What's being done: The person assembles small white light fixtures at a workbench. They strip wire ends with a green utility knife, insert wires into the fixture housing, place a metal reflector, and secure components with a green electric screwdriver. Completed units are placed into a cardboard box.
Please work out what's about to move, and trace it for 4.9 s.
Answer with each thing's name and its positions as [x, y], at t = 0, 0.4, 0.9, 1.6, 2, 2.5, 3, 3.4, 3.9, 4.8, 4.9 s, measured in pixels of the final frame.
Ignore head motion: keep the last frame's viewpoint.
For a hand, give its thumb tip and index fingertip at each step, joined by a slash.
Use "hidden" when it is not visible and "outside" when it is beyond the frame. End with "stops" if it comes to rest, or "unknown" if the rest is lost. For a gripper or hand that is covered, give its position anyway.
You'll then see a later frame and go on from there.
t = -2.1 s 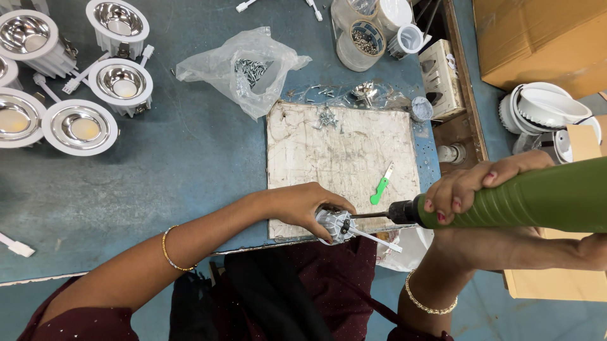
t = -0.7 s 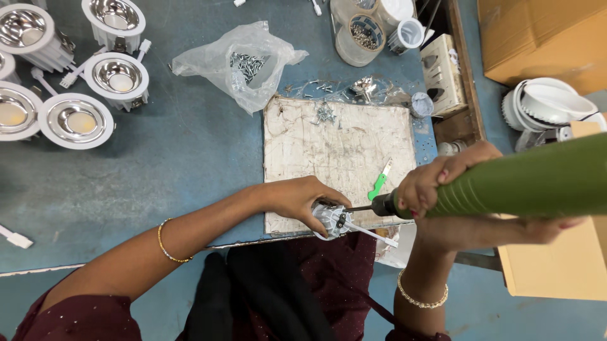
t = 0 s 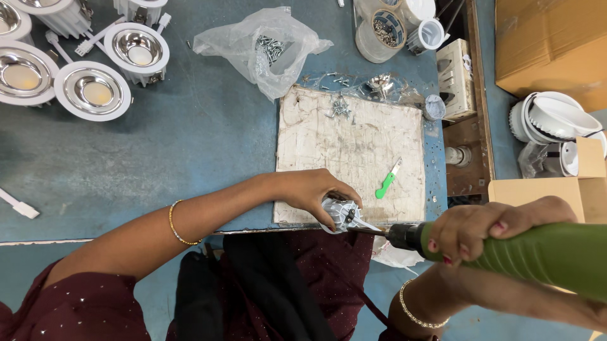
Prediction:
green electric screwdriver: [512, 252] [510, 252] [503, 262] [513, 225] [601, 136] outside stops
small white light fixture with wire: [340, 213] [341, 214] [342, 216] [340, 211] [346, 173] [338, 140] [311, 131] [133, 133] [62, 125] [24, 140] [24, 140]
left hand: [329, 231]/[359, 206] [329, 232]/[358, 207] [330, 234]/[359, 207] [328, 227]/[357, 202] [340, 160]/[357, 157] [326, 116]/[350, 135] [314, 121]/[309, 103] [145, 121]/[123, 118] [53, 104]/[10, 96] outside outside
right hand: outside/[505, 234] outside/[494, 238] [582, 303]/[477, 253] [583, 263]/[470, 218] outside/[602, 130] [462, 163]/[491, 153] [346, 147]/[345, 143] [343, 139]/[342, 135] [332, 149]/[330, 146] [311, 152]/[309, 152] [309, 153]/[307, 152]

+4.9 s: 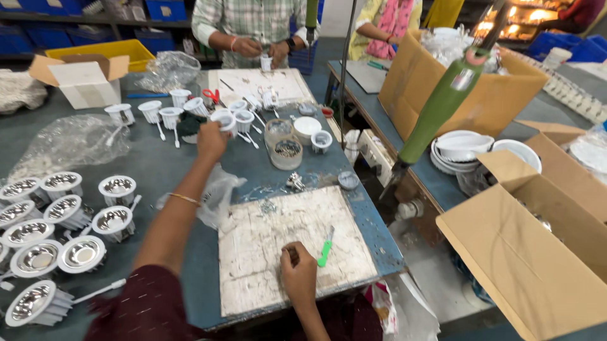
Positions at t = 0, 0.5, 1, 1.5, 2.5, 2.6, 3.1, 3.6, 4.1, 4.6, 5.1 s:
small white light fixture with wire: [223, 122] [239, 248] [229, 265] [232, 267] [241, 271] [249, 271] [292, 278] [297, 281] [298, 280] [296, 278] [293, 270]
shiny metal reflector: hidden hidden hidden hidden [550, 212] [564, 202] [357, 286] [314, 276] [300, 277] [298, 276] hidden
left hand: [235, 128]/[227, 122] [227, 265]/[227, 251] [228, 286]/[226, 270] [244, 263]/[240, 240] [243, 287]/[226, 250] [251, 287]/[240, 257] [290, 294]/[285, 262] [298, 297]/[292, 264] [298, 296]/[291, 264] [296, 295]/[290, 261] [298, 288]/[286, 258]
right hand: [284, 251]/[284, 251] [270, 253]/[269, 252] [440, 239]/[432, 238] [514, 214]/[515, 211] [559, 203]/[569, 190] [569, 204]/[581, 190] [373, 294]/[374, 284] [322, 296]/[324, 288] [302, 299]/[302, 292] [305, 304]/[294, 277] [295, 297]/[291, 268]

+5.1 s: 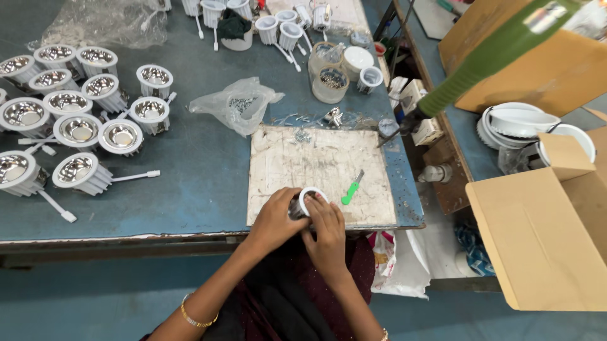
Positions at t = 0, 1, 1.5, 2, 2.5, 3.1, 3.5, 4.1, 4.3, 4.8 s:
small white light fixture with wire: [309, 203] [306, 213] [307, 214] [307, 214] [308, 213] [305, 212] [301, 211] [290, 198] [291, 197] [297, 199]
left hand: [309, 219]/[303, 190] [303, 216]/[302, 205] [302, 211]/[305, 204] [296, 200]/[309, 203] [300, 209]/[311, 204] [309, 221]/[308, 207] [305, 216]/[306, 208] [297, 201]/[294, 192] [298, 200]/[294, 190] [304, 204]/[299, 191]
right hand: [305, 226]/[307, 200] [327, 221]/[314, 211] [325, 221]/[317, 212] [326, 223]/[320, 212] [327, 223]/[320, 213] [323, 226]/[320, 213] [324, 226]/[319, 216] [326, 213]/[324, 204] [324, 166]/[326, 160] [323, 153]/[322, 151]

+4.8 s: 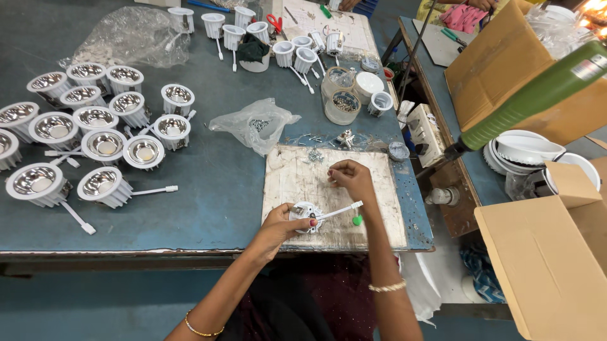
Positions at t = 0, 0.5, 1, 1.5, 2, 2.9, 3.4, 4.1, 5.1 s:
small white light fixture with wire: [304, 217] [306, 218] [307, 219] [308, 217] [307, 216] [307, 219] [308, 219] [323, 246] [322, 248]
left hand: [312, 222]/[307, 209] [313, 224]/[308, 212] [314, 224]/[309, 211] [314, 221]/[309, 211] [314, 218]/[310, 209] [312, 221]/[310, 213] [315, 219]/[312, 213] [326, 246]/[327, 236] [323, 243]/[313, 237]
right hand: [331, 172]/[330, 170] [324, 210]/[318, 210] [317, 213]/[318, 209] [327, 163]/[327, 153] [357, 158]/[360, 153] [319, 236]/[321, 230] [339, 230]/[338, 220] [343, 258]/[336, 249] [334, 267]/[329, 260]

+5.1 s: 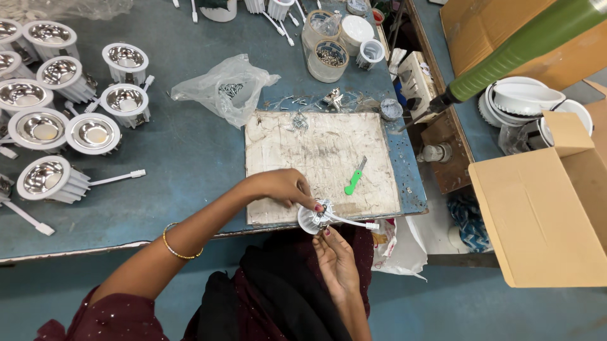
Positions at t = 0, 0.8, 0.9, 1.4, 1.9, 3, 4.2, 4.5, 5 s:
green electric screwdriver: [522, 49] [522, 49] [522, 49] [522, 49] [514, 73] [436, 145] [365, 131] [374, 144] [411, 173]
small white light fixture with wire: [315, 216] [324, 223] [325, 223] [332, 218] [338, 215] [335, 219] [334, 220] [339, 216] [342, 215]
left hand: [315, 211]/[304, 205] [312, 236]/[335, 210] [313, 236]/[336, 210] [320, 234]/[344, 207] [325, 231]/[350, 201] [323, 236]/[348, 206] [323, 238]/[347, 209] [328, 233]/[352, 206] [330, 232]/[354, 204]
right hand: [328, 233]/[323, 226] [332, 244]/[328, 236] [333, 245]/[329, 236] [362, 239]/[353, 238] [588, 53]/[570, 47] [596, 233]/[506, 155] [450, 151]/[471, 141] [453, 145]/[479, 136] [489, 169]/[505, 146]

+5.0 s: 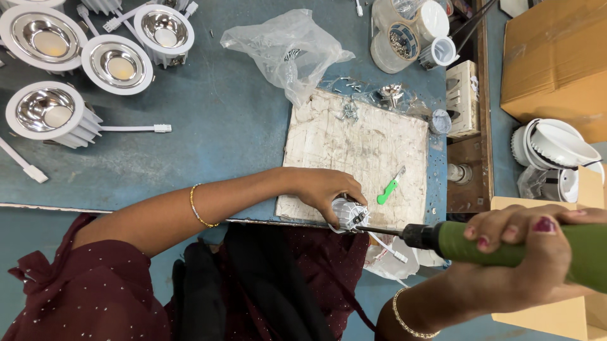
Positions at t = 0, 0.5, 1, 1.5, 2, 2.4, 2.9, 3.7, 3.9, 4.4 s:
green electric screwdriver: [536, 251] [522, 249] [500, 263] [565, 266] [575, 230] [569, 212] [540, 220] outside outside outside
small white light fixture with wire: [349, 215] [349, 215] [350, 217] [346, 210] [345, 210] [343, 213] [339, 220] [326, 131] [326, 118] [257, 111]
shiny metal reflector: hidden hidden hidden hidden hidden hidden hidden [326, 131] [326, 117] [257, 112]
left hand: [333, 229]/[362, 206] [334, 229]/[362, 206] [333, 231]/[362, 210] [333, 223]/[359, 201] [332, 222]/[359, 198] [329, 225]/[357, 200] [325, 233]/[352, 209] [319, 111]/[339, 122] [314, 97]/[338, 113] [267, 108]/[265, 87]
right hand: [549, 232]/[571, 211] [532, 224]/[559, 218] [502, 244]/[557, 279] [502, 194]/[534, 196] [518, 173]/[547, 178] [493, 178]/[523, 171] [474, 226]/[515, 204] [572, 154]/[605, 136] [492, 201]/[508, 197] [319, 155]/[327, 143]

